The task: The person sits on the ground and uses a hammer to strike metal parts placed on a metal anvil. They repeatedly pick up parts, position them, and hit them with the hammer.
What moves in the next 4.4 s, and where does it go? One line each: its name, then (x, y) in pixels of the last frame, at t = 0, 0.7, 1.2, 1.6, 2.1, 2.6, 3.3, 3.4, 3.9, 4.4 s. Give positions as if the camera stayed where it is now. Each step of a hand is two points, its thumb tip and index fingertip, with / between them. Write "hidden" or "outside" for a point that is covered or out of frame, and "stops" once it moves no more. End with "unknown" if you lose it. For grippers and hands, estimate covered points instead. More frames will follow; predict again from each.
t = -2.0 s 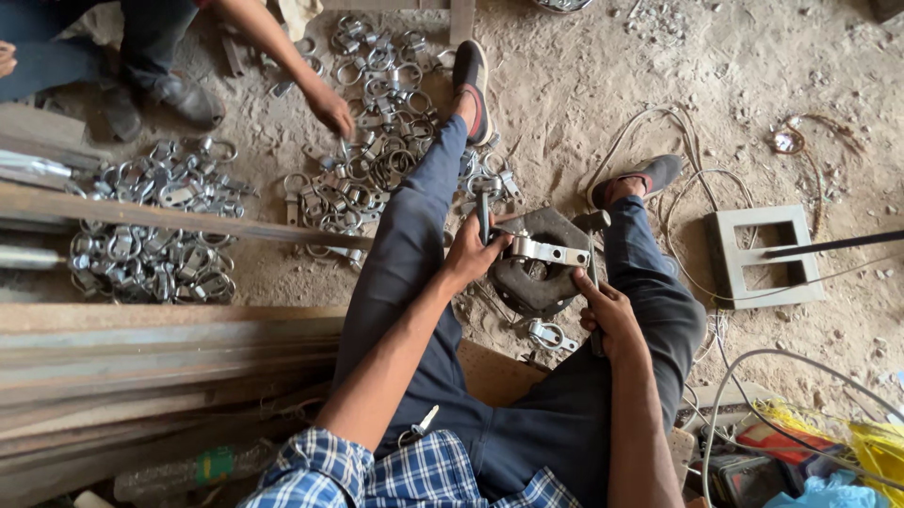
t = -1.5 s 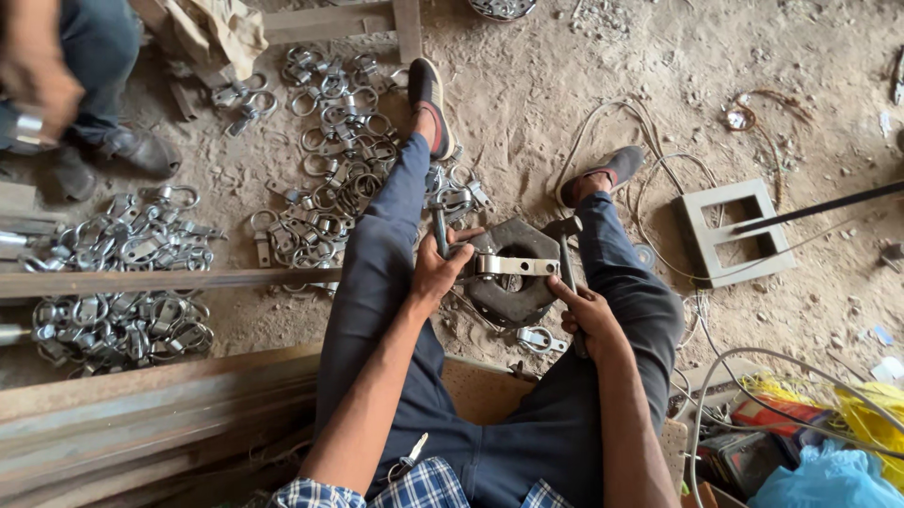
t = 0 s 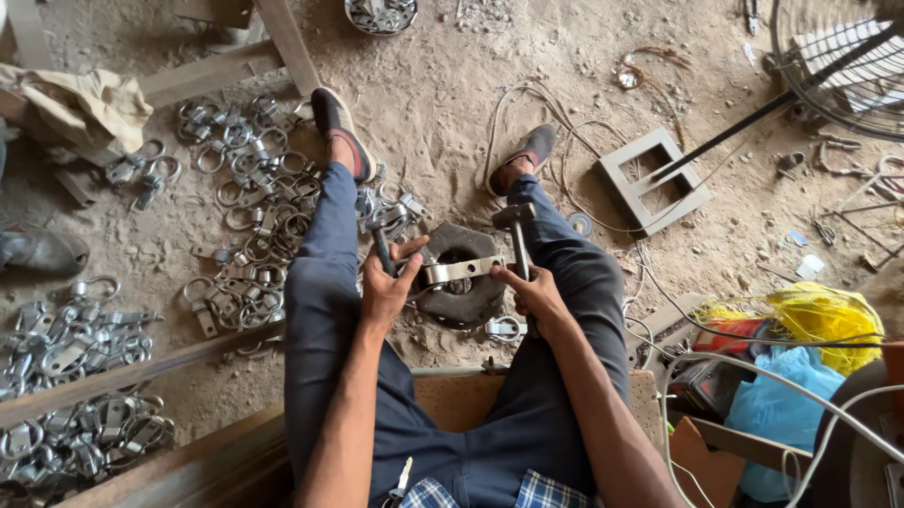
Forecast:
hammer: (521, 258) (517, 263) (507, 257) (512, 266) (510, 285) (506, 304) (502, 310) (501, 311) (509, 309) (510, 312)
steel punch: (384, 253) (431, 253) (441, 265) (427, 250) (412, 249) (417, 249) stops
metal swivel ring with flat bracket: (449, 271) (466, 267) (428, 272) (451, 270) (452, 270) (456, 269) (451, 268) (450, 268) (458, 264) (459, 265)
left hand: (418, 253)/(395, 264) (449, 264)/(450, 250) (465, 273)/(463, 262) (444, 258)/(447, 261) (424, 251)/(434, 253) (425, 250)/(434, 251) (423, 250)/(432, 250) (424, 250)/(432, 250) (428, 248)/(437, 250) (431, 249)/(439, 251)
right hand: (494, 271)/(505, 281) (505, 255)/(500, 279) (493, 262)/(489, 269) (500, 262)/(494, 273) (503, 259)/(501, 299) (503, 259)/(498, 290) (501, 258)/(500, 316) (500, 259)/(499, 316) (504, 254)/(495, 298) (508, 254)/(501, 307)

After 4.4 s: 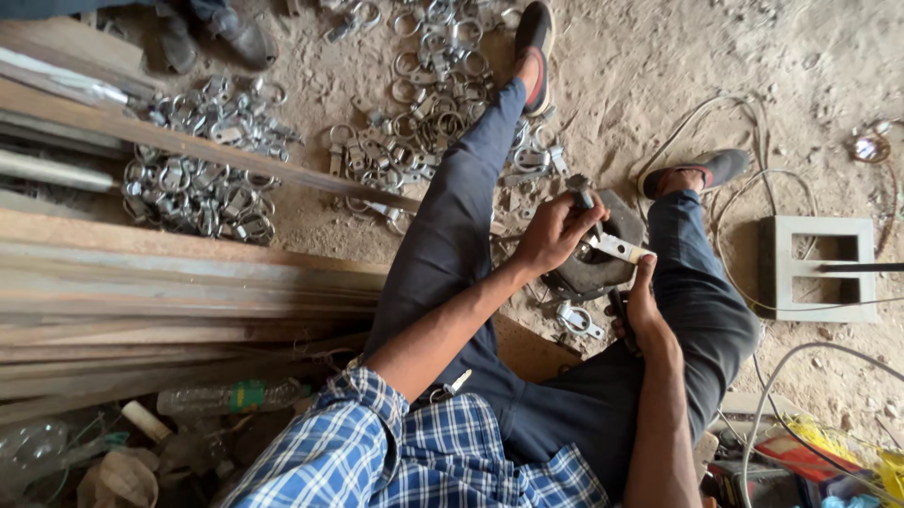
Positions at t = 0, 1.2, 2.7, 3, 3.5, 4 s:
right hand: (654, 258)/(609, 305) (655, 254)/(618, 296) (651, 259)/(609, 299) (650, 258)/(604, 304) (653, 257)/(625, 275) (650, 255)/(627, 273)

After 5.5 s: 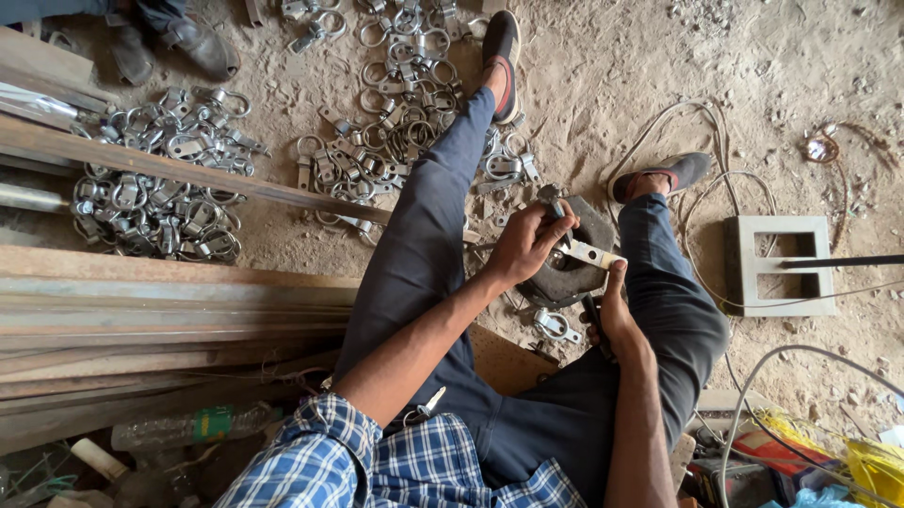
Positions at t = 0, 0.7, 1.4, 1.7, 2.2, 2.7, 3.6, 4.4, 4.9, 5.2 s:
hammer: (593, 316) (596, 318) (593, 318) (589, 319) (589, 317) (590, 319) hidden (634, 281) stops
steel punch: (558, 213) (558, 216) (557, 216) (557, 212) (557, 212) (556, 212) (557, 211) (587, 219) (606, 233) (614, 237)
metal swivel ring with flat bracket: (575, 250) (578, 251) (577, 253) (573, 251) (573, 251) (573, 250) (578, 248) (609, 252) (585, 245) (585, 245)
left hand: (569, 219)/(570, 227) (568, 220)/(572, 228) (571, 223)/(571, 230) (569, 222)/(569, 228) (568, 221)/(570, 228) (567, 222)/(569, 227) (569, 215)/(573, 218) (600, 227)/(604, 227) (626, 252)/(624, 238) (631, 255)/(630, 239)
right hand: (625, 267)/(598, 291) (627, 264)/(593, 301) (626, 265)/(594, 287) (622, 268)/(585, 295) (623, 267)/(582, 306) (623, 267)/(584, 304) (633, 263)/(589, 299) (679, 283)/(625, 284) stops

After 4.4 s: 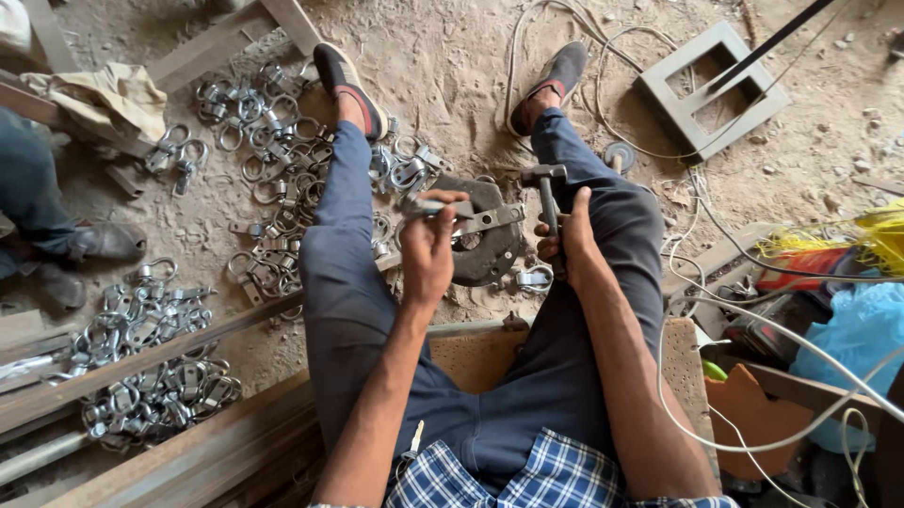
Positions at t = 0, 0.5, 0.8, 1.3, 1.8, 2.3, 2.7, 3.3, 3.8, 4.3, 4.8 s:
hammer: (549, 212) (552, 212) (551, 213) (553, 215) (544, 238) (544, 238) (547, 237) (545, 236) (544, 238) (545, 236) (587, 250)
steel punch: (435, 207) (471, 202) (477, 202) (489, 209) (509, 210) (500, 212) (506, 217) (509, 215) (504, 218) (511, 217) (494, 221)
metal swivel ring with flat bracket: (475, 223) (459, 225) (457, 227) (452, 232) (449, 243) (451, 240) (452, 241) (450, 238) (446, 240) (448, 241) (433, 244)
left hand: (449, 208)/(458, 202) (498, 208)/(491, 195) (502, 209)/(494, 194) (507, 215)/(496, 198) (519, 219)/(508, 193) (519, 224)/(510, 199) (519, 228)/(508, 204) (520, 228)/(505, 200) (514, 227)/(505, 201) (518, 228)/(507, 202) (505, 231)/(495, 206)
right hand: (588, 189)/(545, 219) (594, 190)/(545, 220) (592, 189)/(545, 220) (586, 196)/(553, 223) (539, 208)/(533, 235) (541, 206)/(535, 233) (543, 205)/(539, 234) (543, 206)/(538, 234) (539, 207)/(535, 233) (546, 209)/(539, 235) (588, 288)/(574, 305)

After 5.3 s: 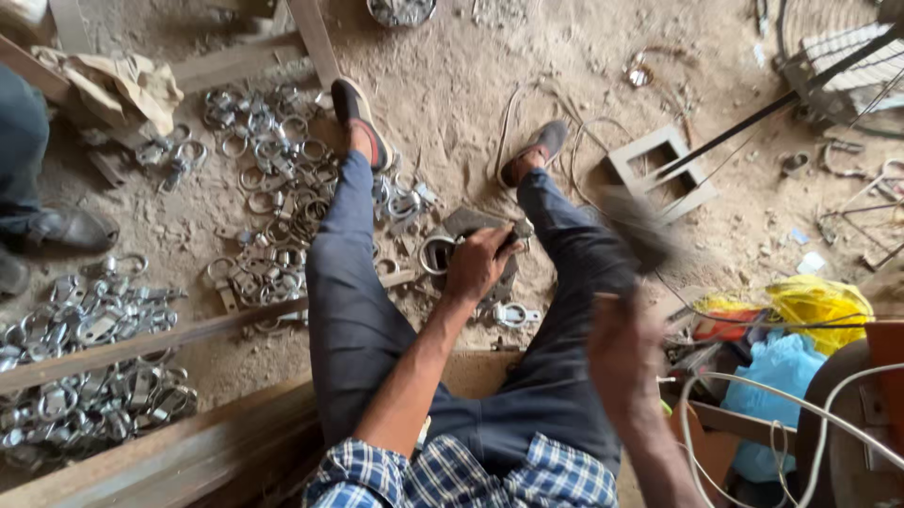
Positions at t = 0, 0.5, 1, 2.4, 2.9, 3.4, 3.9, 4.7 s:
hammer: (631, 268) (660, 220) (562, 275) (546, 243) (561, 243) (561, 242) stops
steel punch: (514, 236) (516, 232) (514, 238) (395, 241) (405, 214) (480, 247) (491, 243) (501, 244)
left hand: (523, 246)/(513, 225) (522, 242)/(516, 220) (526, 243)/(517, 226) (432, 247)/(413, 252) (417, 233)/(425, 233) (502, 254)/(503, 247) (510, 251)/(506, 243) (518, 248)/(505, 248)
right hand: (594, 293)/(606, 295) (653, 276)/(653, 284) (573, 317)/(577, 332) (507, 264)/(524, 265) (533, 246)/(539, 257) (528, 249)/(542, 257) (529, 246)/(543, 255) (540, 240)/(539, 256)

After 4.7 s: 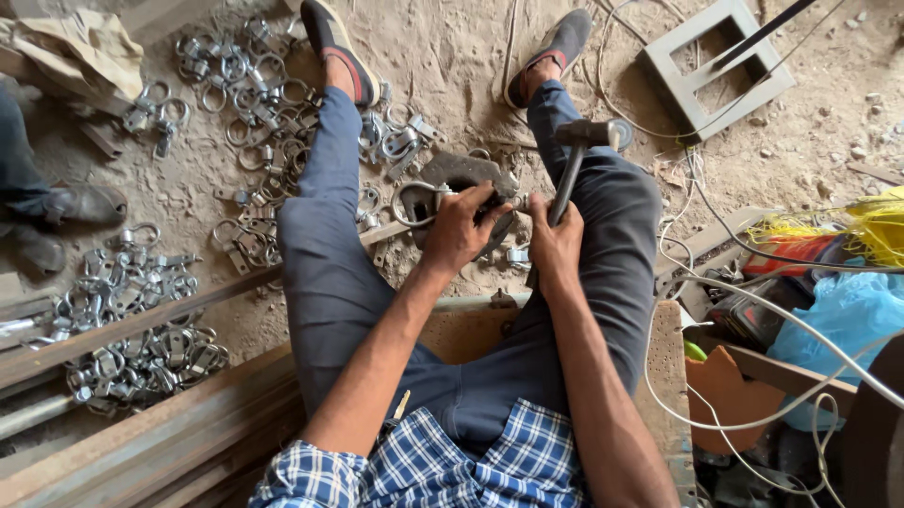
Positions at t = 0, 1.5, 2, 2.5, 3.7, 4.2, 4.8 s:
hammer: (566, 186) (710, 242) (598, 310) (597, 298) (590, 272) (550, 200) (529, 199)
steel punch: (493, 199) (507, 196) (474, 181) (480, 113) (428, 101) (383, 212) (390, 202)
left hand: (511, 203)/(499, 202) (517, 209)/(513, 200) (487, 190)/(499, 180) (478, 127)/(478, 141) (433, 120)/(453, 123) (426, 222)/(419, 214) (429, 220)/(418, 214)
right hand: (538, 192)/(539, 209) (608, 272)/(601, 270) (599, 338)/(575, 354) (603, 323)/(578, 342) (557, 297)/(564, 302) (511, 194)/(528, 213) (510, 184)/(510, 207)

